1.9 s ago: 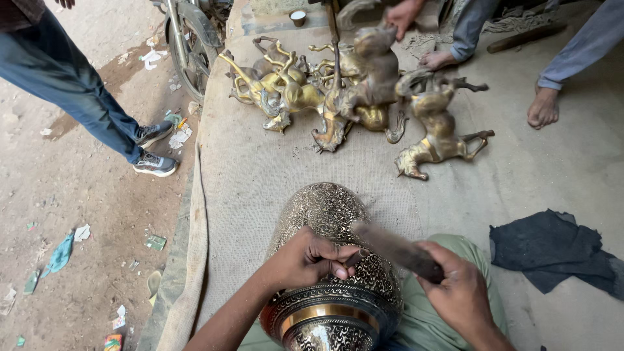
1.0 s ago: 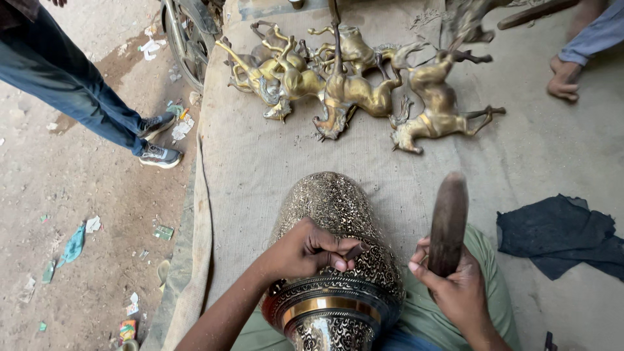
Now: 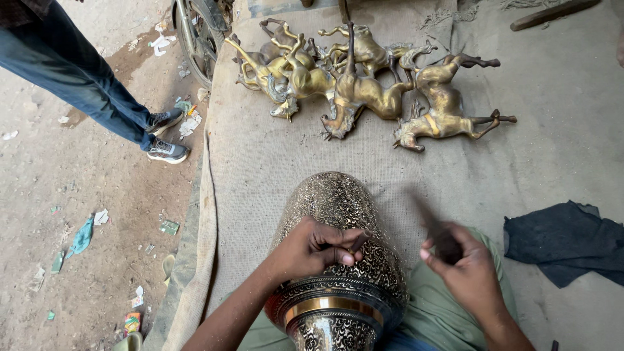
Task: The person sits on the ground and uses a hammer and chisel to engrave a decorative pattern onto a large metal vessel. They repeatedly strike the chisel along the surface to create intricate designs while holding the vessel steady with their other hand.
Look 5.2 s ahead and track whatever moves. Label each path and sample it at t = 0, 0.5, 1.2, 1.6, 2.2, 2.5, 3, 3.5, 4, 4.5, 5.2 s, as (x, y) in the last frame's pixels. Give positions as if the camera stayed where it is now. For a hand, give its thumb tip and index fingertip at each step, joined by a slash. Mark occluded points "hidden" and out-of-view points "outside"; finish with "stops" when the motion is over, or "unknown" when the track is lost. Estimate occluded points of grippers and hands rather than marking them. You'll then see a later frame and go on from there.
small metal chisel: (357, 244) (358, 249) (363, 278) (363, 281) (362, 282) (366, 283) (365, 282) (367, 281) (370, 283) (309, 246) (310, 254)
flat wooden mallet stick: (436, 230) (407, 246) (451, 286) (425, 290) (422, 297) (505, 307) (433, 299) (462, 300) (514, 306) (409, 250) (404, 189)
left hand: (352, 258)/(365, 238) (351, 260)/(368, 243) (347, 289)/(370, 277) (350, 290)/(372, 280) (349, 290)/(373, 281) (347, 290)/(370, 279) (348, 290)/(370, 280) (350, 288)/(375, 279) (354, 288)/(378, 278) (320, 259)/(310, 235) (315, 263)/(303, 236)
right hand: (422, 253)/(427, 234) (431, 271)/(427, 243) (444, 290)/(453, 258) (434, 302)/(431, 280) (426, 306)/(428, 290) (434, 292)/(456, 280) (432, 302)/(434, 290) (433, 289)/(442, 289) (442, 283)/(459, 276) (438, 280)/(434, 249) (418, 198)/(389, 185)

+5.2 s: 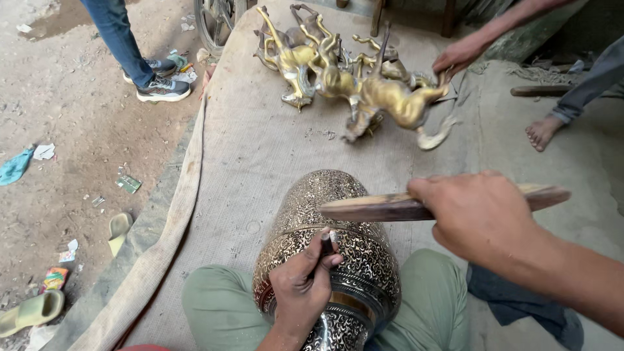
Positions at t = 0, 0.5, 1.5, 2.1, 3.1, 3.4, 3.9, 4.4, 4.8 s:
flat wooden mallet stick: (439, 205) (400, 203) (389, 196) (397, 182) (359, 182) (381, 202) (365, 178) (376, 209) (387, 204)
left hand: (326, 256)/(326, 226) (322, 258)/(320, 224) (324, 259)/(326, 225) (326, 259)/(326, 224) (318, 258)/(312, 228) (319, 258)/(313, 229) (317, 260)/(315, 229) stops
right hand: (451, 217)/(424, 198) (424, 208)/(393, 194) (425, 210)/(393, 188) (408, 215)/(403, 185) (398, 208)/(375, 184) (405, 201)/(371, 186) (382, 207)/(371, 177) (395, 204)/(364, 193) (409, 202)/(381, 192)

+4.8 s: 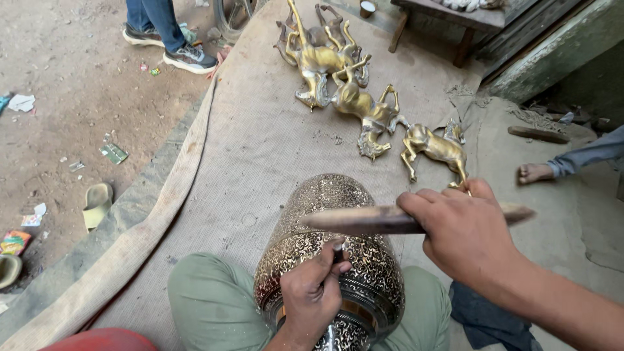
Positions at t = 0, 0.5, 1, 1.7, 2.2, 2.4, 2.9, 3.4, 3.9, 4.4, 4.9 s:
small metal chisel: (337, 253) (329, 239) (330, 237) (330, 239) (330, 241) (330, 241) (324, 229) (321, 233) (321, 235) stops
flat wooden mallet stick: (411, 218) (413, 193) (371, 179) (379, 172) (399, 200) (406, 201) (409, 207) (384, 197) (385, 192) (373, 162) (379, 198)
left hand: (332, 264)/(338, 236) (334, 250)/(329, 224) (337, 247)/(328, 221) (334, 249)/(329, 222) (335, 249)/(331, 229) (334, 248)/(333, 232) (330, 245)/(322, 218) (328, 245)/(329, 233) (329, 244)/(327, 222) (328, 248)/(325, 225) (327, 250)/(325, 224)
right hand: (434, 220)/(407, 206) (427, 203)/(407, 194) (403, 198)/(385, 169) (403, 205)/(395, 181) (417, 199)/(385, 183) (427, 204)/(390, 185) (430, 211)/(400, 196) (409, 206)/(377, 192) (407, 197)/(377, 177) (395, 204)/(390, 190) (410, 208)/(379, 186)

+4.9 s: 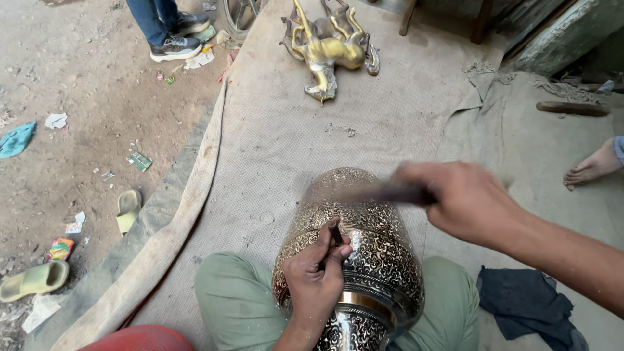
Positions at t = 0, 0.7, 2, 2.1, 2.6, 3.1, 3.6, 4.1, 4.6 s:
small metal chisel: (336, 235) (335, 236) (334, 245) (333, 244) (332, 247) (334, 248) (332, 249) (330, 248) (327, 242)
flat wooden mallet stick: (390, 192) (402, 198) (371, 177) (379, 202) (400, 209) (379, 187) (405, 216) (382, 215) (379, 150)
left hand: (341, 246)/(337, 220) (339, 245)/(337, 223) (339, 253)/(328, 224) (339, 253)/(328, 224) (340, 254)/(328, 226) (338, 255)/(331, 228) (336, 253)/(337, 234) (336, 258)/(330, 229) (335, 252)/(325, 223)
right hand: (423, 201)/(390, 180) (424, 200)/(395, 185) (420, 202)/(385, 183) (421, 204)/(383, 193) (425, 213)/(389, 189) (415, 223)/(398, 198) (433, 219)/(401, 203) (421, 229)/(383, 206) (394, 202)/(388, 188)

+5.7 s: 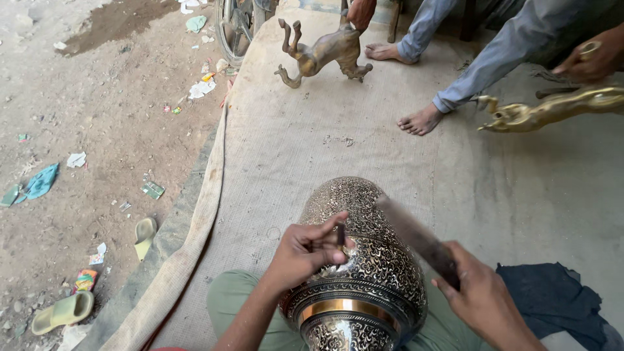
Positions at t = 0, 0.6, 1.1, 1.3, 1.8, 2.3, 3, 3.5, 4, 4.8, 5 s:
small metal chisel: (340, 235) (345, 246) (344, 248) (344, 247) (341, 250) (345, 247) (351, 236) (366, 271) (364, 277) stops
flat wooden mallet stick: (422, 243) (392, 231) (427, 200) (426, 206) (400, 242) (414, 228) (417, 232) (447, 272) (441, 290) (446, 296) (438, 298)
left hand: (342, 255)/(347, 222) (345, 254)/(355, 250) (343, 257)/(352, 247) (339, 259)/(350, 243) (340, 257)/(349, 255) (344, 255)/(349, 258) (348, 252)/(357, 232) (354, 282)/(375, 266) (354, 291)/(375, 276) stops
right hand: (429, 277)/(438, 252) (429, 251)/(415, 227) (412, 242)/(412, 214) (411, 244)/(410, 217) (429, 257)/(414, 241) (420, 250)/(418, 226) (444, 262)/(443, 243) (442, 295)/(457, 275) (447, 295)/(444, 268) (440, 302)/(447, 286) (439, 302)/(442, 288)

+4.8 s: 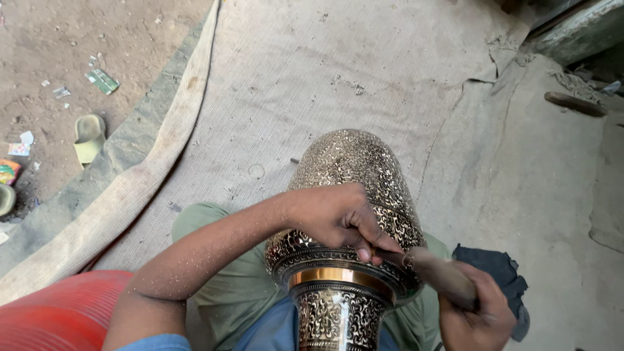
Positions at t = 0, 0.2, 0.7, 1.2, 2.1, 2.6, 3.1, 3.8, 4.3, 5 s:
small metal chisel: (390, 256) (388, 256) (390, 255) (392, 249) (393, 241) (280, 167) (248, 188) (275, 181) (297, 130) (401, 232)
flat wooden mallet stick: (444, 278) (437, 279) (522, 298) (442, 268) (423, 233) (580, 301) (494, 268) (418, 239) (412, 277) (473, 267)
large engraved black and brass vase: (345, 236) (345, 236) (345, 236) (345, 236) (345, 236) (345, 236) (345, 236) (355, 232) (363, 245) (388, 261)
left hand: (367, 264)/(401, 254) (367, 266)/(402, 255) (369, 259)/(402, 250) (371, 256)/(401, 249) (372, 251)/(401, 239) (295, 189)/(294, 157) (267, 190)/(257, 160) (282, 169)/(292, 160) (311, 139)/(309, 119) (398, 250)/(416, 235)
right hand: (435, 281)/(449, 269) (435, 282)/(446, 271) (441, 275)/(463, 269) (446, 276)/(451, 265) (424, 267)/(433, 245) (509, 250)/(555, 244) (541, 345)/(598, 346) (405, 241)/(396, 254) (408, 278)/(377, 268) (438, 273)/(458, 255)

